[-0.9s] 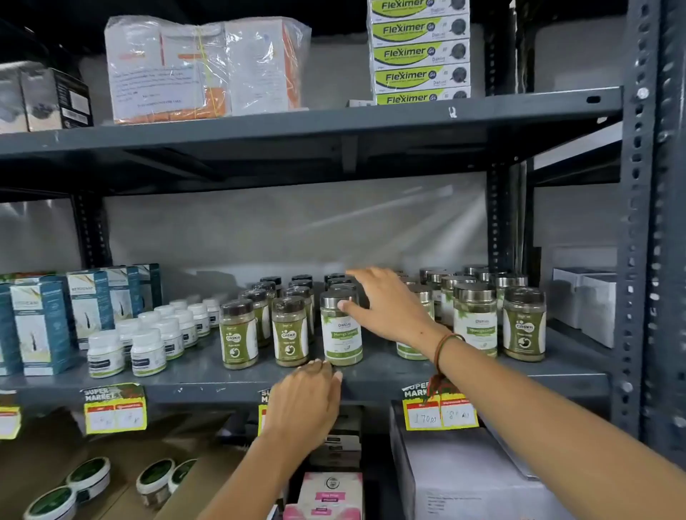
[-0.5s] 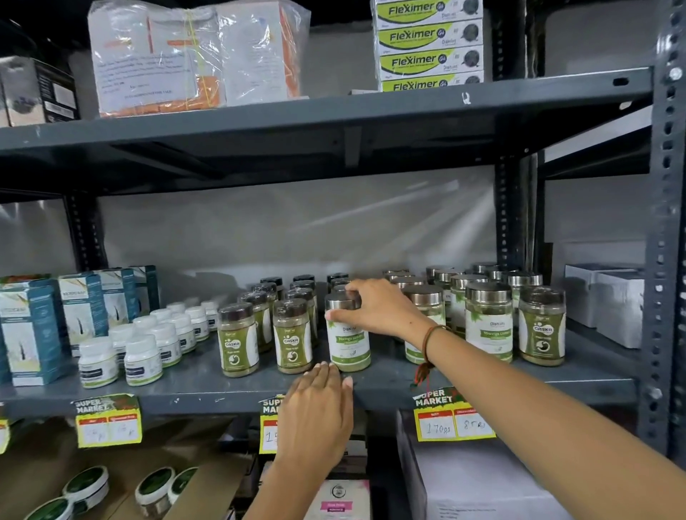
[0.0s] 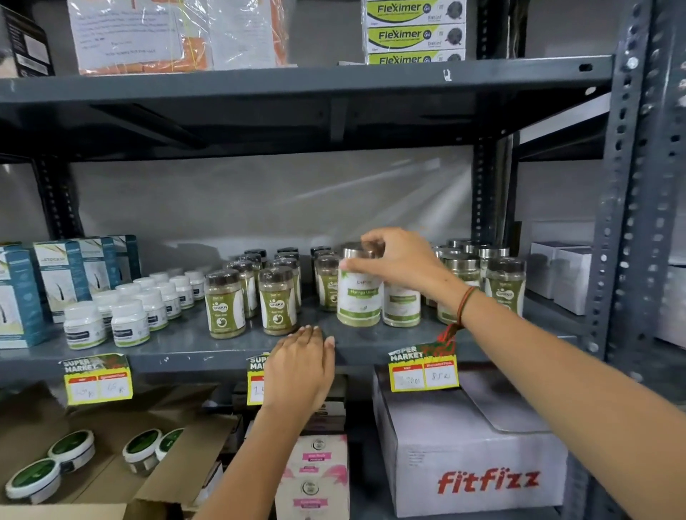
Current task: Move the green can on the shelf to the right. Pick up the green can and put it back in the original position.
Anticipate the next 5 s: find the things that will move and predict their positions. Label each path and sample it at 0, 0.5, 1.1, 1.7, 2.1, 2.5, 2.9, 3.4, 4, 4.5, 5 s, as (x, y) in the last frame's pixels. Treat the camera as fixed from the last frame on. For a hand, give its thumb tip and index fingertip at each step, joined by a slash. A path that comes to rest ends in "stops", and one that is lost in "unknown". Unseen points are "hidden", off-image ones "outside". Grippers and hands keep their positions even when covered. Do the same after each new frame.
white and green jar with silver lid: (360, 286) (531, 287) (556, 297) stops
olive green jar with dark lid: (505, 292) (505, 292) (505, 292) (505, 292) (505, 292) (505, 285) (503, 227) (387, 222) (336, 299) stops
left hand: (329, 340)/(318, 334) (326, 346)/(317, 348) (327, 346)/(318, 349) (328, 347)/(317, 350) (327, 345)/(317, 348) (328, 348)/(317, 350) (328, 347)/(318, 351) (328, 345)/(316, 348) stops
right hand: (338, 261)/(362, 252) (502, 254)/(520, 245) (520, 269)/(545, 252) (517, 253)/(560, 248) (487, 274)/(505, 250) (482, 278)/(500, 252) (483, 228)/(499, 202) (376, 217)/(384, 182) (322, 294)/(327, 263) (319, 284)/(332, 246) (389, 247)/(402, 227)

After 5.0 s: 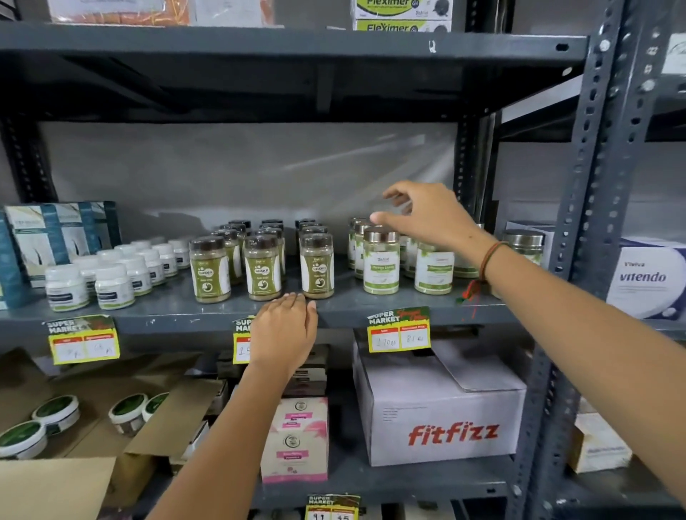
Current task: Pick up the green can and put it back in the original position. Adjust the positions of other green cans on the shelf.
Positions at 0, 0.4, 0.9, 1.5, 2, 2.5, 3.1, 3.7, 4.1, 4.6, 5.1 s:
white and green jar with silver lid: (520, 261) (518, 267) (517, 266) (493, 260) stops
right hand: (370, 215)/(384, 198) (485, 237)/(506, 225) (490, 248)/(515, 236) (475, 249)/(483, 227) (469, 246)/(480, 221) (416, 243)/(426, 223) (414, 234)/(426, 210) (306, 254)/(308, 225) (304, 255)/(311, 232) (304, 255)/(315, 232) (318, 241)/(323, 221)

